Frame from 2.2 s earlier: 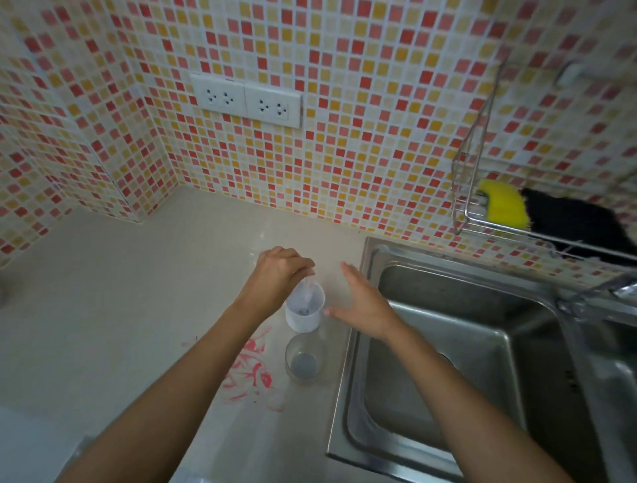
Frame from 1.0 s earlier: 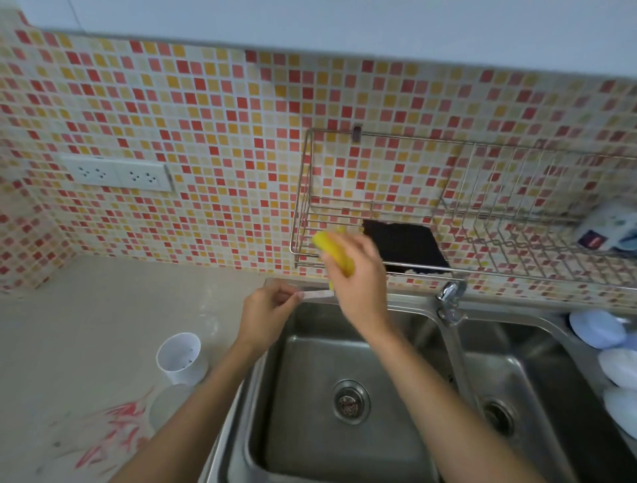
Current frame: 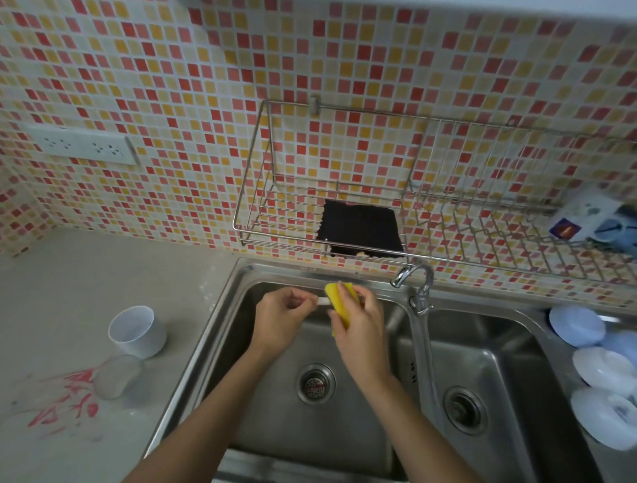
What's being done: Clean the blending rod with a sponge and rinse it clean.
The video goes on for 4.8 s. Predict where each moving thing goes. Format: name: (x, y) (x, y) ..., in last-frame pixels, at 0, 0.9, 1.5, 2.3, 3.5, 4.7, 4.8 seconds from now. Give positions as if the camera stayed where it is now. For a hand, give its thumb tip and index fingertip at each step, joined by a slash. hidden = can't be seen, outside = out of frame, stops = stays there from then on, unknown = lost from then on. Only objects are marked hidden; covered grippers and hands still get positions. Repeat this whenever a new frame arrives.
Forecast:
white blending rod: (323, 301) (328, 301) (330, 296) (329, 301) (343, 294) (345, 311) (357, 307)
yellow sponge: (339, 299) (345, 298) (346, 299) (343, 300) (343, 308) (368, 317) (401, 316)
left hand: (314, 300)/(313, 301) (318, 299)/(322, 297) (321, 293)/(326, 297) (321, 297)/(326, 300) (322, 294)/(329, 301) (330, 298)/(335, 318) (340, 296)/(342, 313)
right hand: (330, 315)/(337, 284) (341, 312)/(347, 282) (341, 316)/(343, 284) (346, 312)/(341, 289) (337, 324)/(340, 294) (362, 329)/(370, 304) (392, 323)/(404, 306)

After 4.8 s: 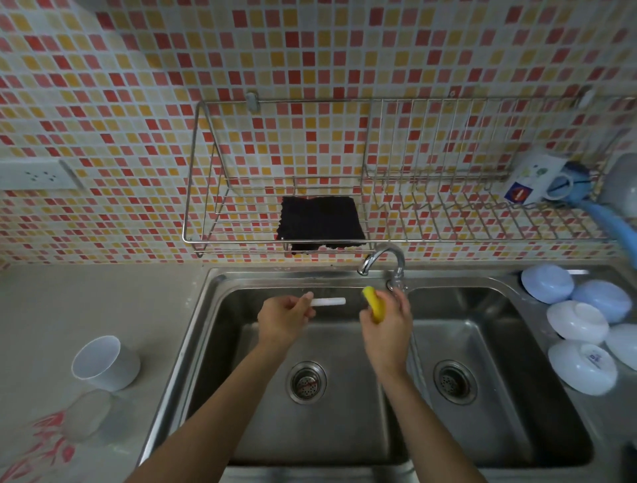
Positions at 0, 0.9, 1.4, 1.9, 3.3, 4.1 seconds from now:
white blending rod: (326, 302) (364, 294) (361, 294) (347, 294) (293, 325) (267, 367)
yellow sponge: (373, 303) (389, 293) (407, 312) (386, 320) (386, 299) (363, 353)
left hand: (308, 293)/(312, 310) (361, 296)/(360, 288) (357, 288)/(359, 282) (341, 290)/(342, 282) (283, 319)/(281, 312) (268, 376)/(268, 370)
right hand: (365, 311)/(374, 293) (382, 300)/(396, 279) (403, 314)/(415, 294) (394, 313)/(386, 297) (387, 280)/(384, 282) (359, 353)/(361, 355)

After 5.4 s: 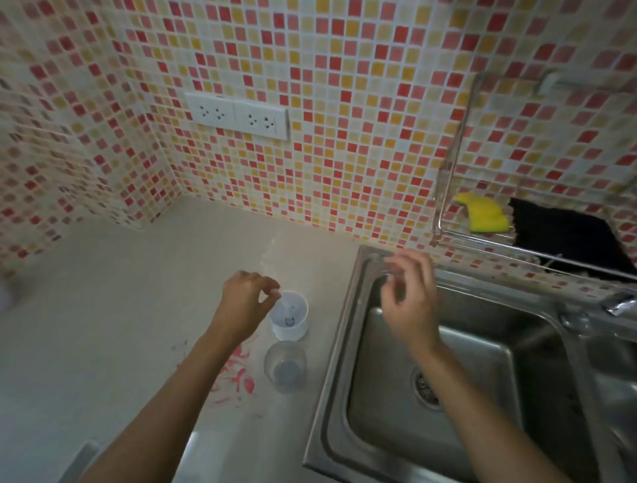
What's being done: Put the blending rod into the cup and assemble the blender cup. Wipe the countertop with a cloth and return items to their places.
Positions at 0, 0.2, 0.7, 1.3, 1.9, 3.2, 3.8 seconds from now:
white blending rod: (280, 294) (279, 304) (285, 305) (293, 304) hidden hidden hidden
white blender cup body: (289, 316) (289, 316) (290, 313) (293, 301) (289, 359) (261, 383) (345, 466)
left hand: (275, 292)/(275, 290) (277, 303)/(279, 299) (284, 300)/(287, 295) (273, 313)/(285, 287) (286, 390)/(270, 334) (275, 393)/(267, 334) (478, 262)/(465, 209)
right hand: (391, 275)/(386, 258) (319, 327)/(321, 289) (287, 339)/(287, 299) (285, 333)/(302, 292) (312, 378)/(308, 320) (284, 343)/(308, 312) (557, 238)/(570, 209)

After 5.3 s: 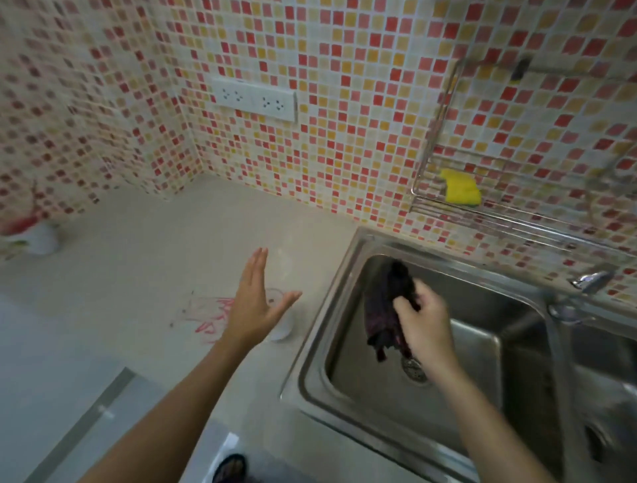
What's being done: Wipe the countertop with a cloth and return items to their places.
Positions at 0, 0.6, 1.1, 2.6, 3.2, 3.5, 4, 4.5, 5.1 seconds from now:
white blender cup body: (278, 317) (242, 294) (130, 208) (121, 216) (147, 202) (143, 197) (167, 199) (202, 189) (195, 198)
black cloth: (388, 309) (313, 373) (221, 344) (204, 308) (204, 308) (302, 255) (320, 260) (254, 323) (272, 316)
left hand: (299, 291)/(265, 249) (281, 340)/(273, 293) (210, 248)/(181, 211) (165, 231)/(144, 218) (190, 219)/(163, 201) (180, 219)/(156, 198) (201, 227)/(179, 200) (229, 214)/(208, 189) (223, 225)/(202, 194)
right hand: (396, 302)/(387, 289) (286, 358)/(309, 339) (180, 353)/(193, 326) (163, 301)/(185, 279) (164, 297)/(185, 277) (259, 244)/(282, 231) (283, 244)/(298, 234) (222, 306)/(238, 286) (235, 296)/(251, 277)

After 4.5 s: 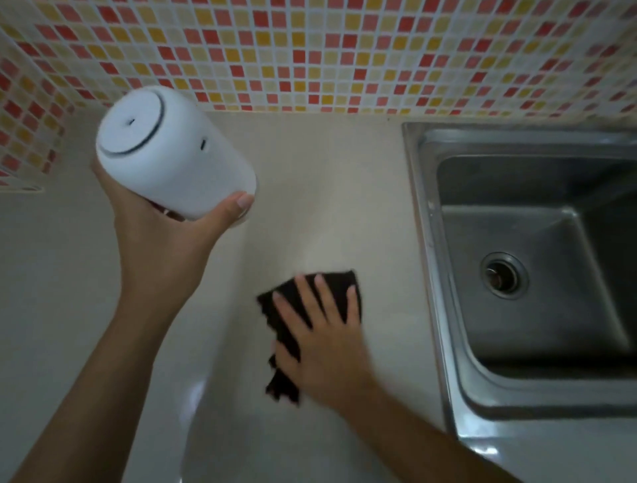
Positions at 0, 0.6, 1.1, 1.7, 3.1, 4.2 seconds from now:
white blender cup body: (171, 152) (166, 185) (155, 181) (172, 157) (269, 244) (298, 270)
black cloth: (309, 321) (321, 301) (305, 194) (347, 189) (393, 357) (496, 307)
left hand: (237, 187)/(141, 141) (231, 215)/(132, 159) (221, 209)/(117, 164) (236, 189)/(139, 152) (315, 276)/(226, 212) (432, 369)/(464, 366)
right hand: (280, 342)/(282, 296) (293, 318)/(298, 273) (278, 202)/(293, 171) (324, 196)/(331, 168) (368, 373)/(375, 323) (493, 311)/(527, 237)

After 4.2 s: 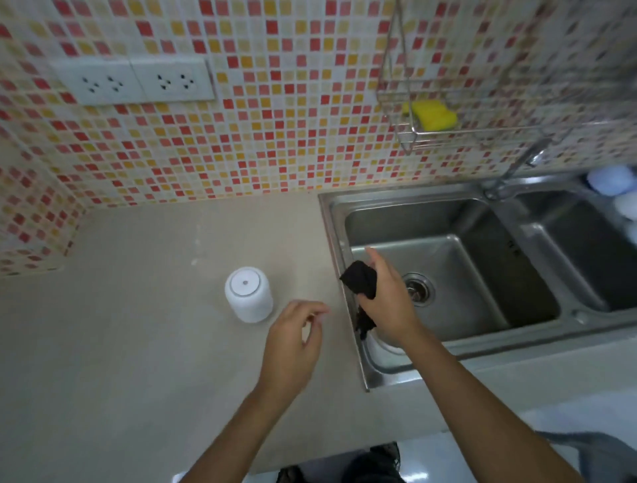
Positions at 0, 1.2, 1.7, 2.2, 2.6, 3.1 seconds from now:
black cloth: (360, 289) (561, 131) (504, 111) (484, 123) (482, 119) (508, 113)
left hand: (315, 318)/(329, 312) (586, 96)/(588, 80) (500, 74)/(491, 69) (484, 114)/(473, 105) (434, 121)/(434, 105) (476, 139)/(449, 110)
right hand: (361, 293)/(366, 248) (574, 122)/(570, 115) (535, 65)/(526, 66) (493, 116)/(484, 97) (491, 119)/(481, 110) (533, 115)/(516, 112)

